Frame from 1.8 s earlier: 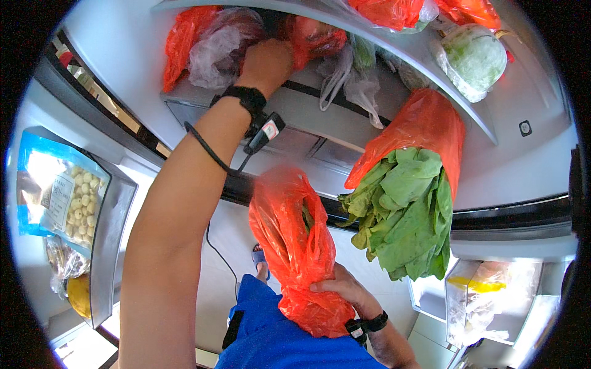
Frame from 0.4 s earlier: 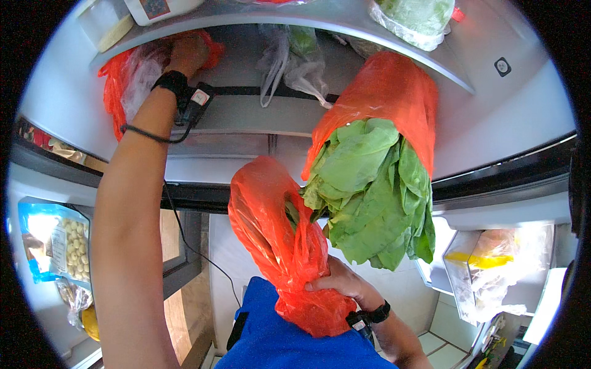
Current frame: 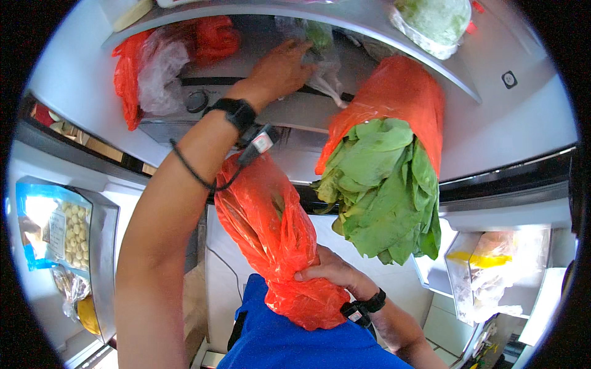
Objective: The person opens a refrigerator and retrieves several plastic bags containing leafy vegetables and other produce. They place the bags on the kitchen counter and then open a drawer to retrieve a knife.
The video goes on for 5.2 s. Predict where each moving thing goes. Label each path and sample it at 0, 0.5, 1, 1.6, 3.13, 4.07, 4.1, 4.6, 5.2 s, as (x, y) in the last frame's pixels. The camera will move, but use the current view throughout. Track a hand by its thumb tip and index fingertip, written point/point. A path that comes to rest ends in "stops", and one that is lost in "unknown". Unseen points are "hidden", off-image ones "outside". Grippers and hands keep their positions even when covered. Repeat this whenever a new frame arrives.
large red plastic bag of produce: (275, 238) (283, 242) (277, 238) (270, 235) (281, 215) (424, 273) (422, 272) (324, 262) (274, 183)
clear bag with a green vegetable: (320, 48) (320, 48) (320, 48) (320, 48) (320, 48) (295, 33) (293, 32) (239, 28) (239, 26)
left hand: (312, 63)/(308, 44) (255, 58)/(261, 48) (271, 68)/(287, 46) (156, 108)/(149, 88) (225, 122)/(229, 101) (289, 46)/(304, 35) (280, 41)/(295, 32) (231, 45)/(234, 39) (221, 56)/(227, 45)
right hand: (296, 278)/(286, 247) (301, 283)/(292, 250) (302, 287)/(293, 250) (299, 286)/(285, 245) (310, 285)/(288, 241) (372, 368)/(368, 332) (372, 368)/(368, 332) (362, 348)/(345, 289) (274, 188)/(263, 160)

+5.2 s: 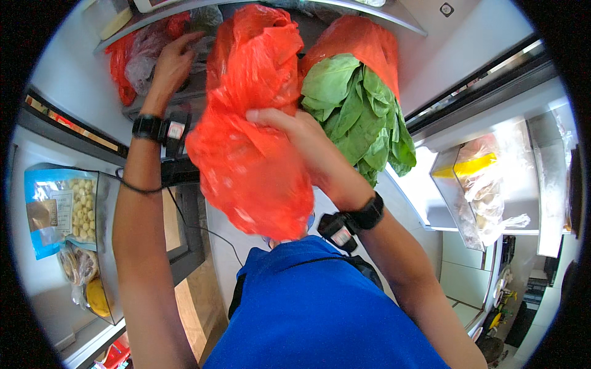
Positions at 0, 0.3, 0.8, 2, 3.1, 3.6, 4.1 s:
large red plastic bag of produce: (253, 120) (239, 75) (249, 57) (222, 50) (224, 47) (195, 38) (221, 42)
red bag of leafy greens: (356, 92) (356, 92) (356, 92) (309, 82) (273, 43) (288, 37) (288, 37)
clear fridge drawer with red packets: (276, 100) (276, 100) (276, 100) (276, 100) (276, 100) (276, 100) (323, 108)
left hand: (196, 45)/(198, 36) (208, 60)/(218, 56) (228, 40)/(223, 22) (198, 66)/(193, 41) (244, 87)/(227, 45) (242, 53)/(232, 29) (228, 73)/(225, 49)
right hand: (252, 118)/(242, 107) (237, 48)/(234, 48) (243, 161)/(268, 98) (322, 77)/(319, 67) (299, 17)/(305, 13) (327, 145)/(324, 146) (326, 121)/(324, 121)

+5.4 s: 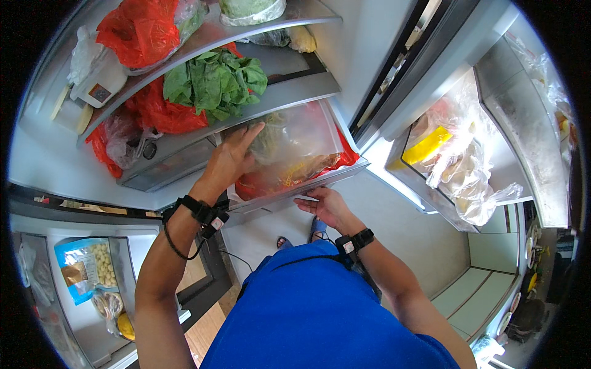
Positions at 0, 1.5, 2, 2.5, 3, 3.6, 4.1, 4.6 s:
clear fridge drawer with red packets: (291, 159) (274, 144) (274, 126) (274, 126) (274, 126) (274, 126) (278, 138) (279, 131)
clear fridge drawer with white bags: (172, 167) (172, 167) (170, 173) (169, 191) (175, 196) stops
left hand: (250, 160)/(259, 123) (190, 178)/(190, 173) (188, 176)/(189, 176) (197, 213)/(195, 211) (207, 227)/(201, 217) (220, 237)/(221, 230) (314, 159)/(307, 123) (317, 134)/(307, 109)
right hand: (312, 191)/(305, 187) (320, 147)/(308, 160) (301, 135)/(298, 124) (307, 129)/(312, 103) (308, 120)/(307, 104) (309, 126)/(303, 126) (304, 142)/(299, 141) (304, 143)/(295, 142)

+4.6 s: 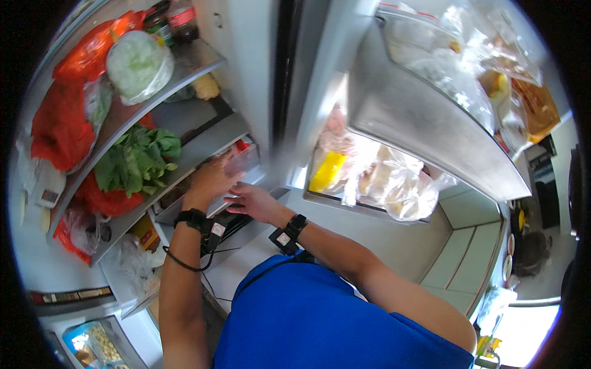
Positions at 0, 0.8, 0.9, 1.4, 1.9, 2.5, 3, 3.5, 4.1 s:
clear fridge drawer with white bags: (137, 263) (137, 263) (137, 263) (143, 256) (133, 240) stops
knotted clear bag of garlic and ginger: (417, 196) (417, 196) (417, 196) (417, 196) (415, 190) (410, 182) (435, 210) (394, 270) (407, 303)
knotted clear bag of ginger pieces: (383, 183) (383, 183) (383, 183) (383, 183) (383, 183) (383, 183) (383, 183) (383, 183) (386, 154)
left hand: (242, 176)/(229, 153) (223, 292)/(219, 278) (217, 294)/(213, 284) (152, 266)/(155, 265) (148, 227)/(148, 224) (384, 189)/(398, 172) (373, 204)/(384, 183) (376, 197)/(386, 169) (375, 150)/(375, 136)
right hand: (235, 187)/(228, 187) (222, 169)/(217, 169) (225, 173)/(223, 168) (311, 251)/(303, 229) (419, 189)/(417, 173) (430, 171)/(432, 169) (453, 200)/(443, 187) (406, 258)/(399, 254) (418, 294)/(413, 293)

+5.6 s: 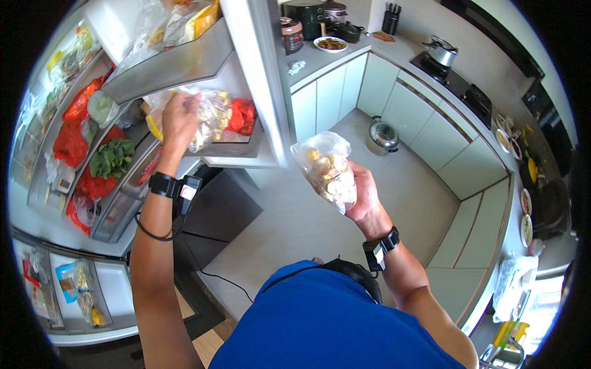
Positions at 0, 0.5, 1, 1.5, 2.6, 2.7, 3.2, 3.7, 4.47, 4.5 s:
knotted clear bag of garlic and ginger: (328, 173) (320, 185) (271, 203) (238, 212) (139, 134) stops
knotted clear bag of ginger pieces: (205, 118) (197, 142) (172, 181) (162, 207) (165, 281) (163, 275) (165, 231) (222, 213) (335, 115) (336, 110)
dark fridge door with display panel: (74, 295) (74, 295) (74, 295) (74, 295) (74, 295) (74, 295) (74, 295) (74, 295) (87, 295) (87, 294)
dark fridge door with colorful magnets: (203, 69) (203, 69) (203, 69) (203, 69) (203, 69) (203, 69) (203, 69) (203, 69) (270, 58) (272, 56)
left hand: (200, 94)/(191, 100) (170, 126)/(181, 121) (157, 176)/(171, 158) (142, 194)/(149, 187) (162, 282)/(163, 280) (161, 274)/(162, 272) (160, 209)/(162, 207) (158, 270)/(159, 265) (141, 335)/(129, 340) (142, 335)/(129, 340)
right hand: (341, 159)/(320, 157) (334, 171)/(317, 166) (284, 194)/(276, 185) (244, 203)/(238, 194) (156, 210)/(152, 206) (169, 252)/(157, 245) (166, 216)/(169, 214) (231, 196)/(232, 202) (336, 119)/(336, 121) (334, 112)/(334, 115)

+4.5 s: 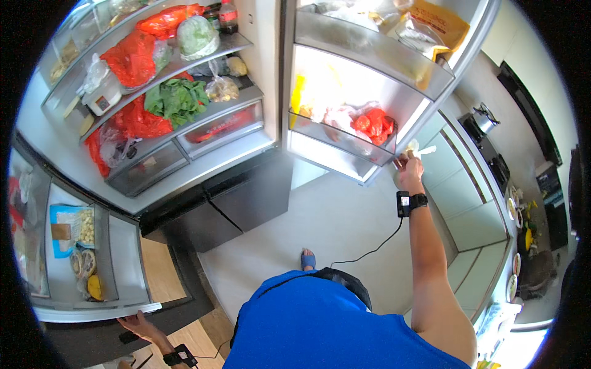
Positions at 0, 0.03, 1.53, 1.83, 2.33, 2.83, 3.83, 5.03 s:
knotted clear bag of ginger pieces: (409, 149) (411, 146) (274, 189) (232, 183) (288, 195) (368, 211) (431, 172) (385, 95)
dark fridge door with display panel: (78, 249) (78, 248) (62, 118) (64, 126) (64, 126) (64, 126) hidden hidden
dark fridge door with colorful magnets: (374, 78) (376, 77) (230, 39) (209, 57) (209, 57) (209, 57) (209, 57) hidden
left hand: (136, 312)/(117, 315) (137, 312)/(118, 315) (167, 192)/(160, 184) (189, 205)/(187, 201) (200, 176)/(190, 168) (347, 201)/(349, 191) (430, 169)/(429, 165) (383, 92)/(379, 91)
right hand: (408, 153)/(406, 155) (408, 147)/(406, 149) (281, 188)/(284, 187) (242, 177)/(244, 172) (297, 190)/(298, 193) (375, 209)/(373, 206) (437, 168)/(438, 170) (390, 91)/(389, 90)

